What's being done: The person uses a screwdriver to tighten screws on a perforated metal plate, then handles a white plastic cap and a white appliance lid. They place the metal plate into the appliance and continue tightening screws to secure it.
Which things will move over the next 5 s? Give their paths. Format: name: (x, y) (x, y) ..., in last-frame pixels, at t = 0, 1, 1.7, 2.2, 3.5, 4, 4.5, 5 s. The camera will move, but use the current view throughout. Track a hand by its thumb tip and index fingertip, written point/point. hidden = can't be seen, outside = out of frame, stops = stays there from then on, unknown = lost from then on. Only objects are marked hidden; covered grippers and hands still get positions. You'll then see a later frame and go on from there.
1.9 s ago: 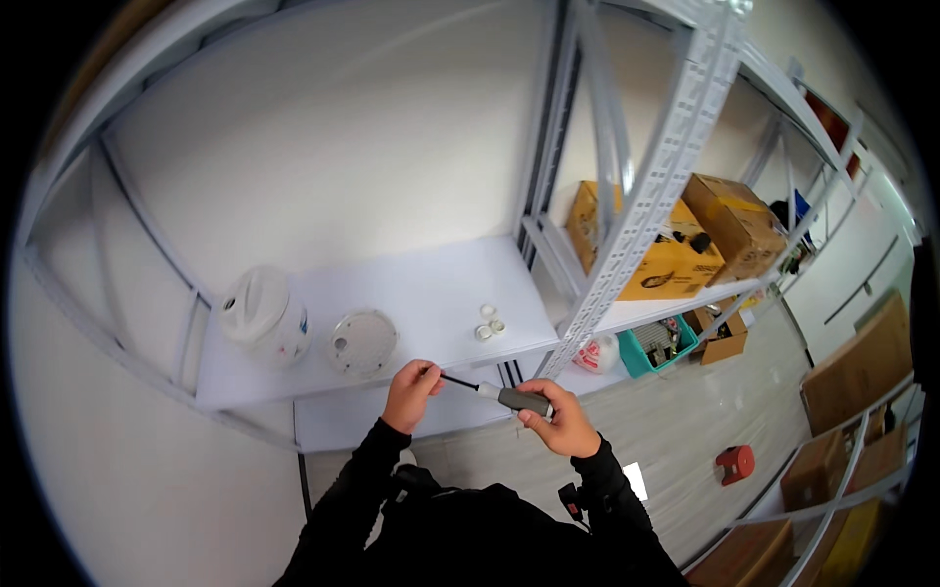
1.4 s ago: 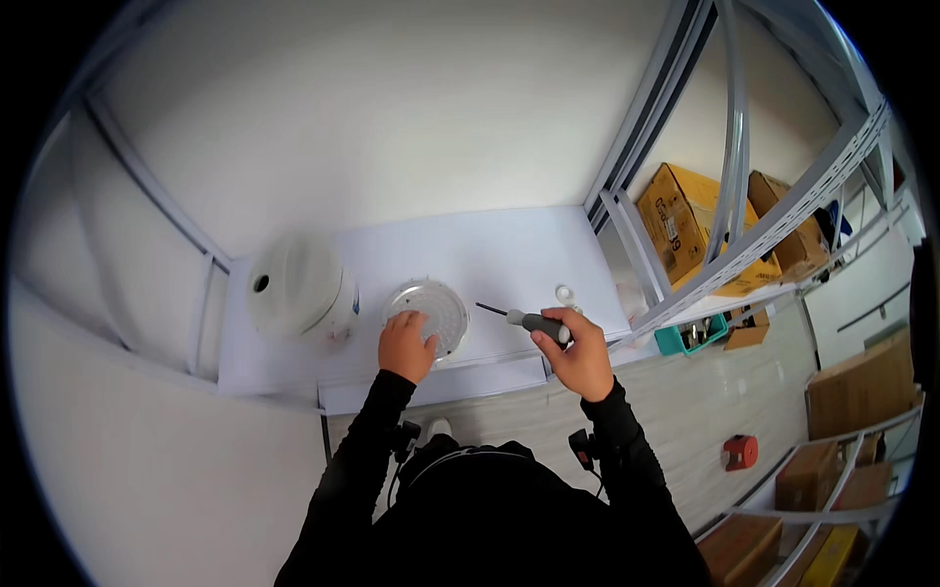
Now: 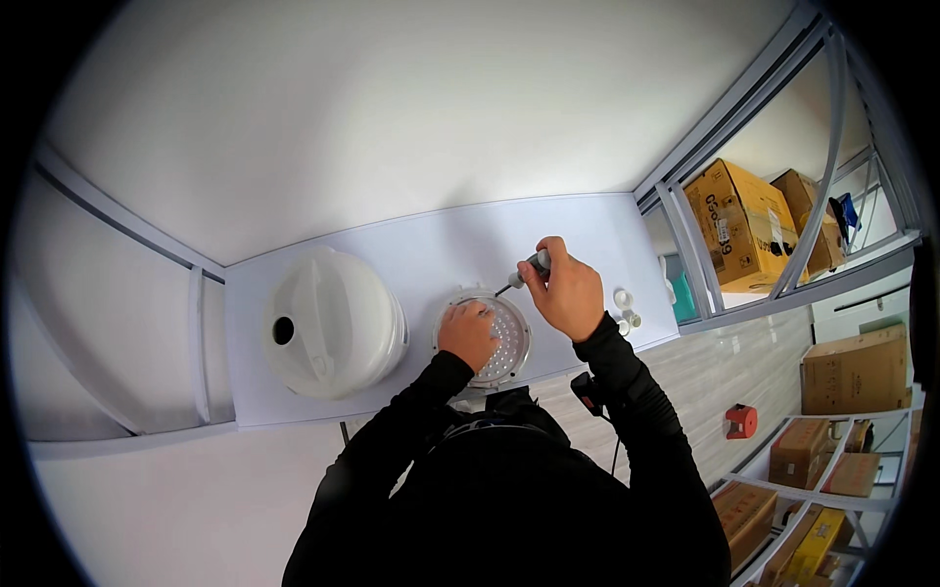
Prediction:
gray-handled screwdriver: (521, 276) (504, 283) (504, 284) (509, 276) (524, 275) (553, 300) (603, 355) (644, 454)
left hand: (496, 342)/(491, 317) (495, 342)/(492, 316) (494, 340)/(491, 314) (495, 340)/(492, 314) (465, 321)/(463, 313) (478, 306)/(477, 300) (517, 332)/(519, 327) (582, 403)/(585, 401)
right hand: (523, 266)/(542, 249) (503, 266)/(516, 242) (505, 265)/(516, 245) (508, 273)/(521, 254) (528, 276)/(534, 255) (578, 309)/(590, 289) (633, 373)/(645, 356) (651, 478)/(666, 460)

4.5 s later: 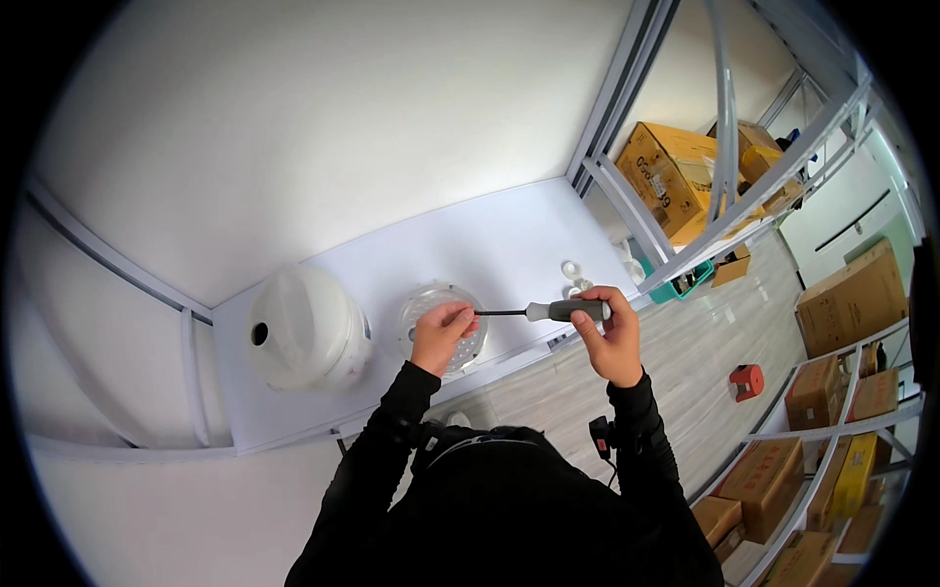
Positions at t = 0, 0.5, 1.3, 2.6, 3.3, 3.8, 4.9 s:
gray-handled screwdriver: (548, 311) (620, 404) (540, 366) (417, 268) (412, 268) (405, 268) (406, 281)
left hand: (468, 312)/(471, 309) (542, 363)/(546, 363) (444, 368)/(433, 356) (437, 343)/(419, 313) stops
right hand: (573, 315)/(583, 297) (635, 426)/(644, 403) (562, 382)/(572, 361) (421, 265)/(425, 243) (413, 266)/(417, 245) (396, 276)/(412, 256) (410, 272)/(411, 242)

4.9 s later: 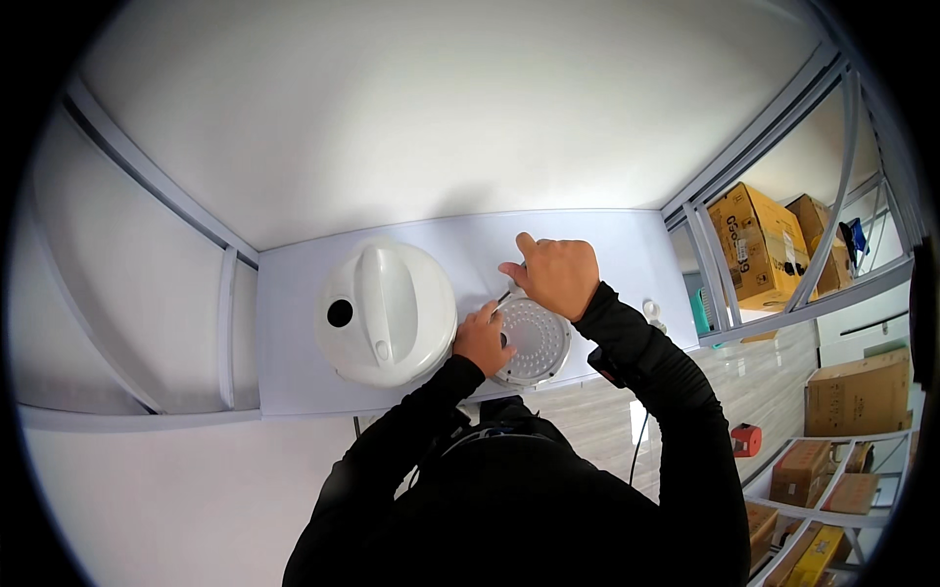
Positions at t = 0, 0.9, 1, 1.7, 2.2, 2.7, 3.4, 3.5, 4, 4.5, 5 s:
gray-handled screwdriver: (511, 288) (511, 284) (512, 282) (513, 279) (517, 279) (555, 286) (592, 345) (591, 352) (668, 414) (697, 453) (685, 453)
left hand: (510, 351)/(498, 317) (512, 351)/(499, 316) (512, 350)/(500, 316) (512, 351)/(499, 316) (512, 351)/(499, 316) (501, 357)/(499, 340) (509, 335)/(506, 332) (512, 329)/(513, 326) (589, 375)/(594, 371) (633, 416)/(636, 419) (619, 424)/(624, 418)
right hand: (518, 279)/(527, 248) (512, 275)/(525, 254) (504, 273)/(520, 254) (505, 273)/(523, 257) (515, 282)/(528, 265) (569, 287)/(581, 275) (611, 357)/(622, 345) (618, 370)/(629, 357) (692, 433)/(698, 422) (715, 473)/(723, 460) (699, 467)/(705, 453)

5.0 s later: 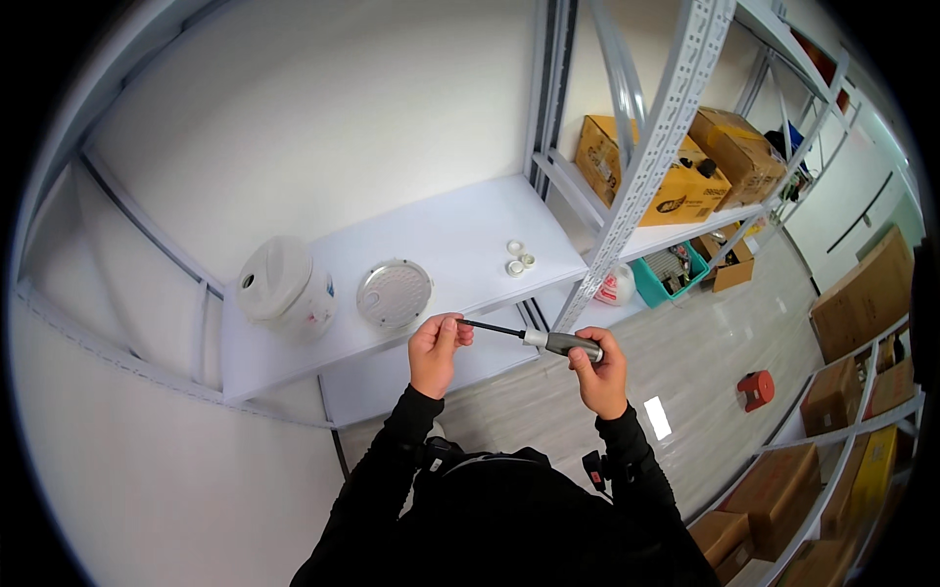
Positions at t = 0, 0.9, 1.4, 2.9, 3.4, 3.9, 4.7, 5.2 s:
gray-handled screwdriver: (545, 340) (429, 291) (396, 271) (342, 272) (331, 272) stops
left hand: (448, 319)/(460, 319) (369, 308)/(376, 308) (384, 321)/(365, 296) stops
right hand: (568, 351)/(575, 337) (449, 268)/(457, 267) (404, 267)/(417, 255) (340, 273)/(349, 255) (325, 266)/(332, 247) (343, 273)/(344, 256) (348, 274)/(346, 256) (332, 276)/(337, 255)

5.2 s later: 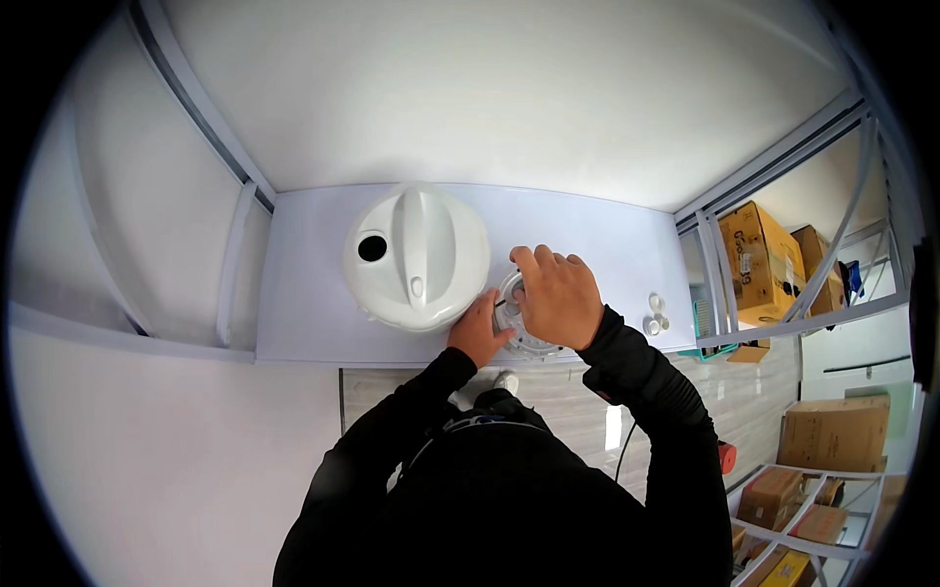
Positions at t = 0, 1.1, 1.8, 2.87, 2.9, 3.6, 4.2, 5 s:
gray-handled screwdriver: (515, 295) (522, 292) (658, 360) (673, 414) (670, 413) (645, 406) (594, 363) (560, 339)
left hand: (512, 332)/(492, 291) (513, 332)/(496, 291) (514, 328)/(509, 326) (608, 379)/(609, 380) (606, 378)/(607, 378) (556, 364)/(556, 360) (514, 352)/(511, 335) (516, 355)/(511, 341)
right hand: (508, 287)/(528, 264) (528, 281)/(548, 279) (684, 361)/(687, 359) (696, 424)/(698, 415) (692, 426)/(695, 416) (659, 417)/(666, 401) (597, 366)/(611, 341) (563, 341)/(575, 319)

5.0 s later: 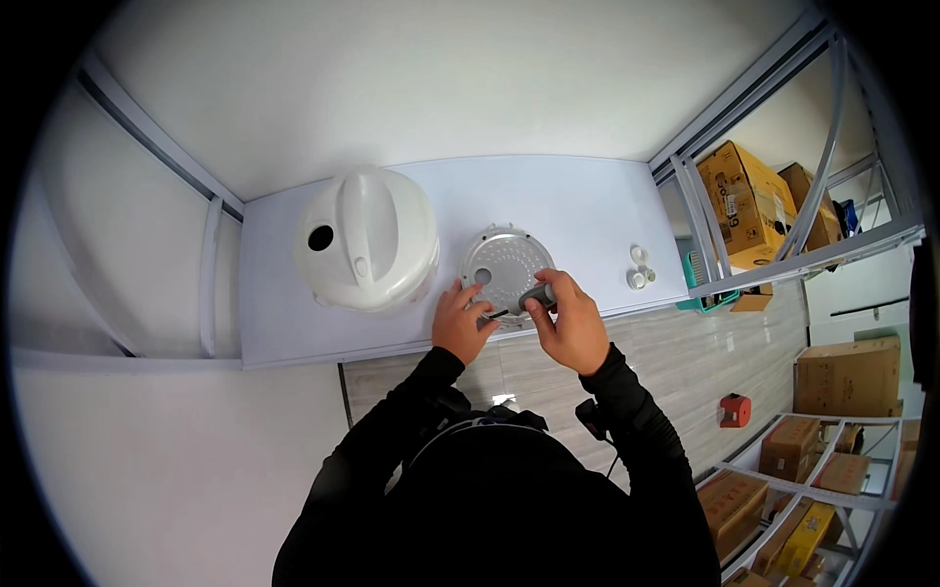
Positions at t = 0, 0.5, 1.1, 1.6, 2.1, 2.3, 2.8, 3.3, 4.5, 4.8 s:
gray-handled screwdriver: (526, 301) (528, 299) (519, 305) (521, 302) (518, 305) (515, 303) (506, 307) (493, 303) stops
right hand: (530, 303)/(539, 278) (531, 302)/(539, 276) (523, 309)/(529, 285) (526, 308)/(532, 284) (517, 301)/(544, 286) (521, 302)/(530, 275) (492, 303)/(507, 276) (496, 309)/(506, 282) (502, 307)/(514, 279) (500, 301)/(509, 278)

